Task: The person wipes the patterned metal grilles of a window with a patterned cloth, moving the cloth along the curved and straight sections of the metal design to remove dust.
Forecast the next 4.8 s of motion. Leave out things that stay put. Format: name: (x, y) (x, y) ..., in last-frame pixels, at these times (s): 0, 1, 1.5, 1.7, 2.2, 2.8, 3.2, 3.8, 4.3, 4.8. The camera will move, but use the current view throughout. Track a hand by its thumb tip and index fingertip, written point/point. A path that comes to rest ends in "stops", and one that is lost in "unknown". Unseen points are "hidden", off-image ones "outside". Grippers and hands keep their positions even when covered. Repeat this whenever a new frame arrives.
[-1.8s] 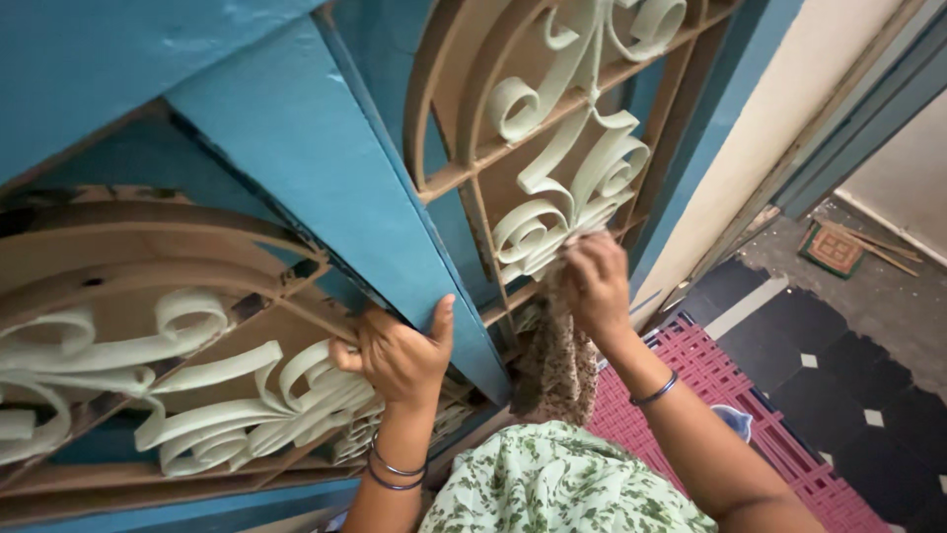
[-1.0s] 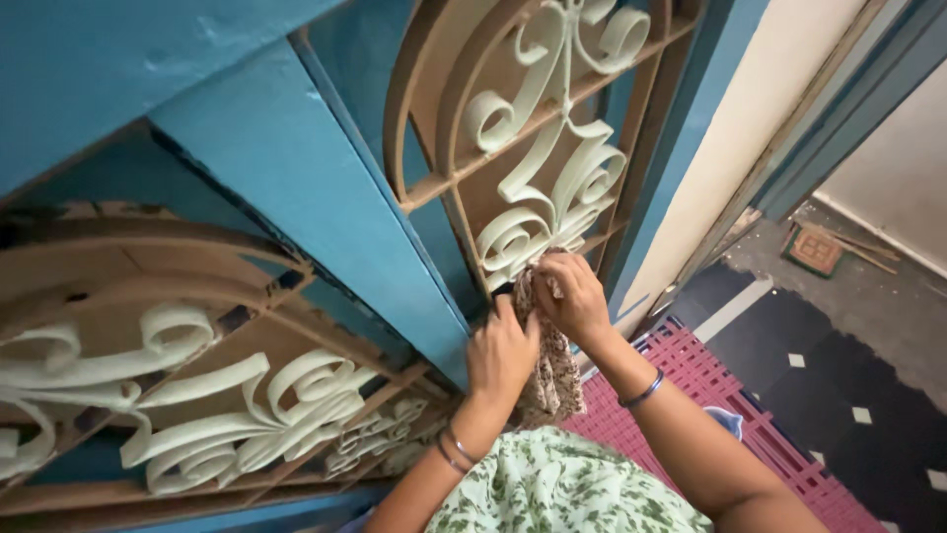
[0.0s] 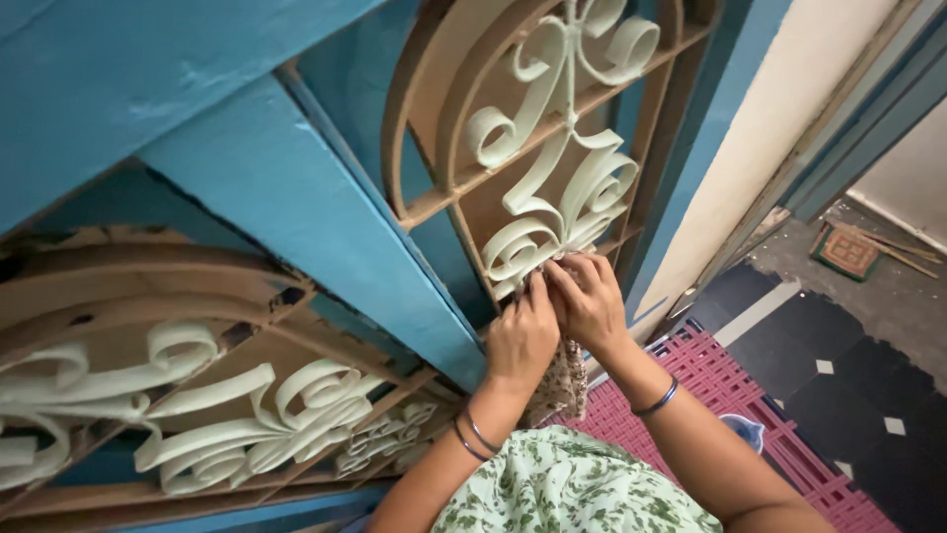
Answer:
brown and beige patterned cloth: (561, 363) (559, 356) (550, 364) (556, 361) (564, 361) (565, 350) (590, 328) (594, 327) (590, 335) (584, 338)
left hand: (541, 294)/(530, 266) (541, 295)/(535, 260) (530, 303)/(532, 271) (531, 304)/(542, 267) (537, 299)/(537, 276) (549, 305)/(562, 279) (571, 282)/(572, 291) (569, 279)/(587, 252) (558, 309)/(556, 308) (547, 300)/(547, 300)
right hand: (548, 283)/(544, 260) (576, 281)/(575, 264) (572, 294)/(575, 269) (576, 287)/(581, 261) (574, 279)/(576, 260) (581, 276)/(586, 264) (641, 254)/(640, 243) (615, 231)/(612, 212) (606, 279)/(603, 253) (596, 269)/(599, 257)

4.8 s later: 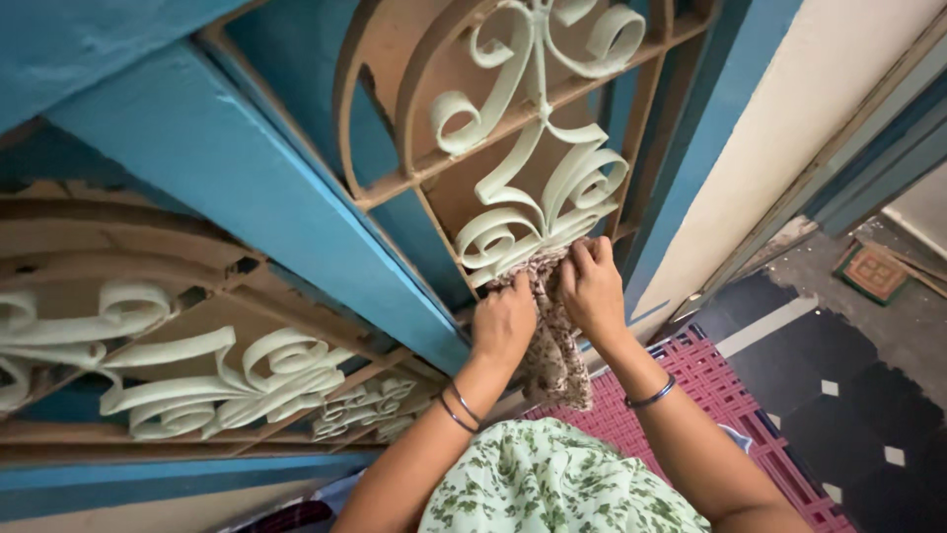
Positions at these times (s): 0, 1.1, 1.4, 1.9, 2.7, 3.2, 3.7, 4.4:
brown and beige patterned cloth: (552, 329) (529, 352) (539, 347) (530, 348) (544, 339) (539, 330) (535, 330) (503, 306)
left hand: (519, 289)/(519, 288) (514, 312)/(507, 267) (529, 280)/(513, 234) (524, 286)/(511, 243) (539, 288)/(528, 253) (517, 294)/(522, 262) (510, 302)/(523, 277) (499, 316)/(501, 290)
right hand: (568, 260)/(572, 249) (537, 311)/(533, 266) (548, 288)/(549, 244) (542, 297)/(537, 253) (557, 292)/(563, 257) (552, 274)/(555, 234) (558, 277)/(565, 240) (509, 314)/(513, 289)

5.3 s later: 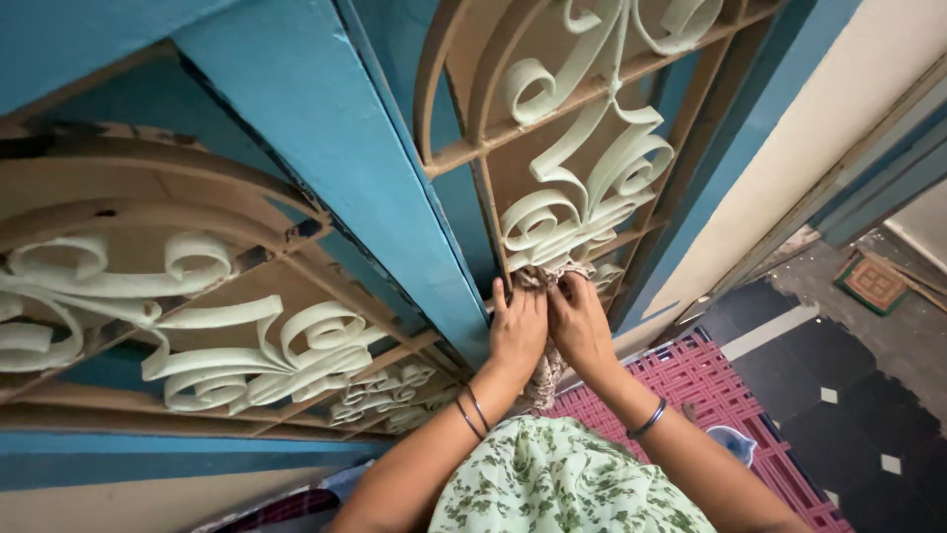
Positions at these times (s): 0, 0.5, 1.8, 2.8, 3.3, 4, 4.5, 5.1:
brown and beige patterned cloth: (550, 318) (561, 326) (581, 295) (568, 284) (572, 295) (582, 316) (584, 307) (581, 316)
left hand: (537, 303)/(536, 275) (546, 300)/(539, 286) (573, 316)/(573, 288) (585, 300)/(579, 264) (579, 306)/(578, 274) (572, 291)/(580, 269) (564, 300)/(574, 278) (567, 292)/(571, 271)
right hand: (551, 302)/(547, 280) (565, 297)/(562, 281) (583, 295)/(589, 286) (595, 275)/(602, 237) (593, 276)/(601, 235) (588, 286)/(591, 268) (588, 295)/(593, 289) (586, 284)/(591, 274)

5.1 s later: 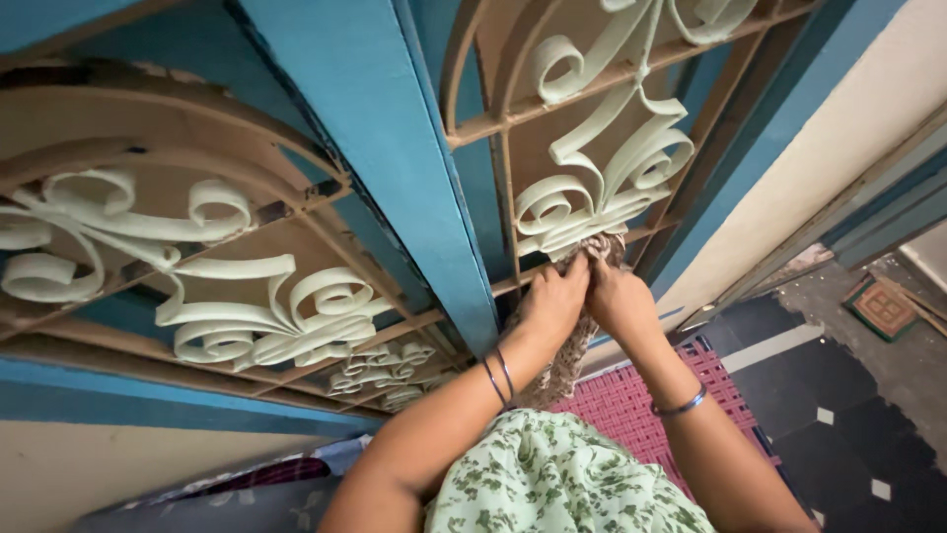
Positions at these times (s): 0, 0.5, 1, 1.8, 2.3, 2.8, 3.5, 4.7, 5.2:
brown and beige patterned cloth: (583, 311) (584, 294) (585, 295) (586, 295) (586, 311) (579, 320) (553, 330) (490, 348) (313, 334)
left hand: (571, 287)/(576, 266) (556, 320)/(565, 288) (561, 314)/(567, 284) (568, 310)/(571, 286) (569, 310)/(575, 280) (560, 319)/(566, 281) (410, 224)/(367, 212) (483, 350)/(458, 327) (317, 285)/(274, 263)
right hand: (591, 280)/(596, 271) (593, 299)/(598, 291) (580, 296)/(592, 286) (594, 305)/(599, 286) (594, 305)/(591, 273) (577, 275)/(588, 238) (584, 273)/(589, 256) (503, 335)/(492, 306) (330, 278)/(319, 235)

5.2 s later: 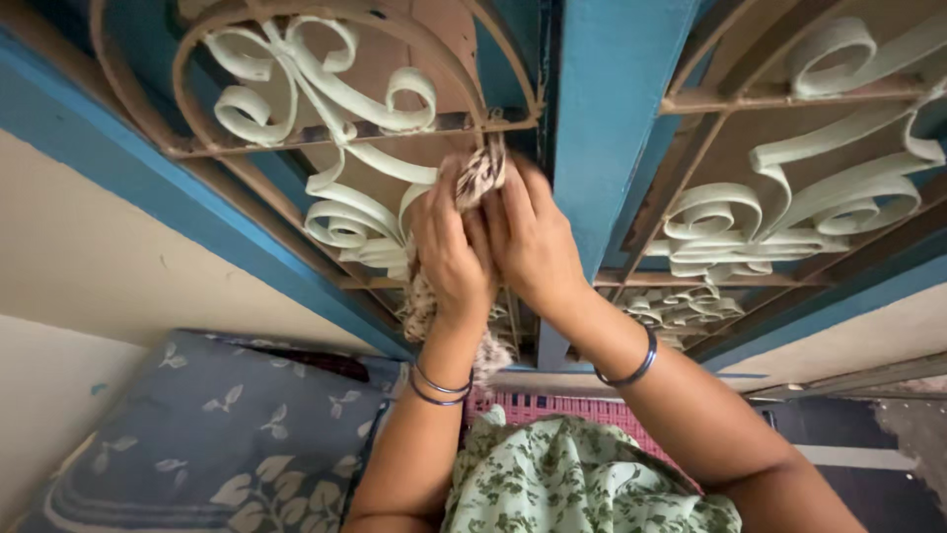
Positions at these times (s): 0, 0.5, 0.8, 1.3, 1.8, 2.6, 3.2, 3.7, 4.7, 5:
brown and beige patterned cloth: (451, 244) (450, 237) (432, 258) (440, 257) (451, 259) (494, 266) (484, 291) (459, 330) (436, 308) (435, 309)
left hand: (471, 202)/(447, 165) (501, 214)/(485, 174) (498, 203)/(484, 181) (504, 190)/(482, 181) (501, 189)/(481, 175) (487, 201)/(491, 194) (474, 230)/(473, 224) (522, 235)/(493, 222) (504, 235)/(493, 238) (509, 242)/(494, 243)
right hand: (486, 199)/(497, 154) (524, 227)/(518, 190) (564, 199)/(592, 183) (546, 228)/(618, 180) (541, 238)/(606, 189) (547, 250)/(591, 204) (534, 278)/(605, 209) (552, 257)/(598, 228) (567, 265)/(610, 234) (576, 264)/(614, 239)

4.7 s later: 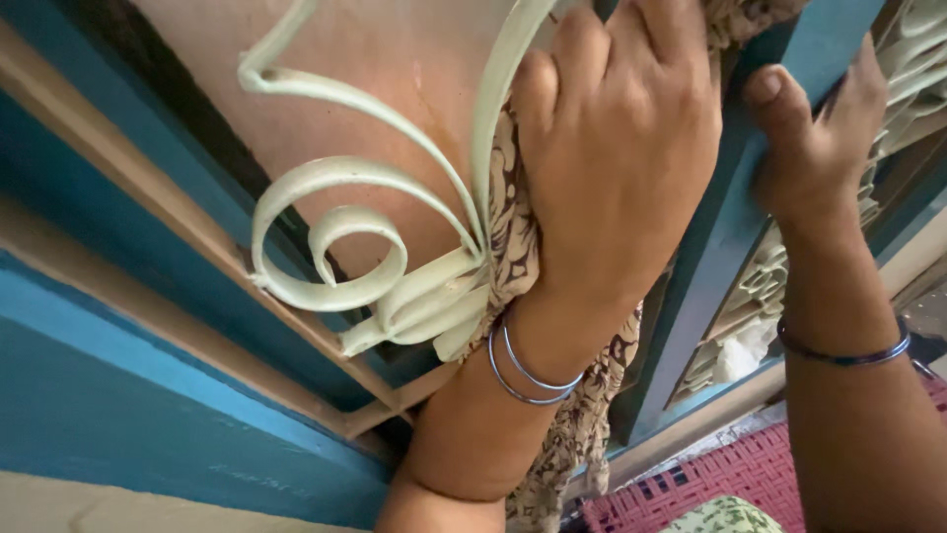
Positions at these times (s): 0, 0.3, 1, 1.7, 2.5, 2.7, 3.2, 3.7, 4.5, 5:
brown and beige patterned cloth: (540, 303) (539, 304) (558, 304) (581, 213) (606, 252) (587, 300) (586, 384) (579, 416) (478, 388) (506, 376)
left hand: (663, 16)/(645, 27) (696, 4)/(653, 36) (666, 37)/(658, 63) (717, 99)/(719, 21) (713, 178)/(700, 130) (700, 219)/(687, 175) (624, 344)/(637, 330) (444, 402)/(436, 403) (394, 447)/(363, 444) (449, 432)/(431, 423)
right hand: (772, 81)/(783, 32) (780, 81)/(791, 42) (787, 86)/(798, 49) (785, 65)/(804, 18) (815, 119)/(930, 68) (711, 185)/(722, 157) (661, 312)/(663, 274) (500, 383)/(486, 376) (405, 420)/(374, 382) (485, 437)/(427, 410)

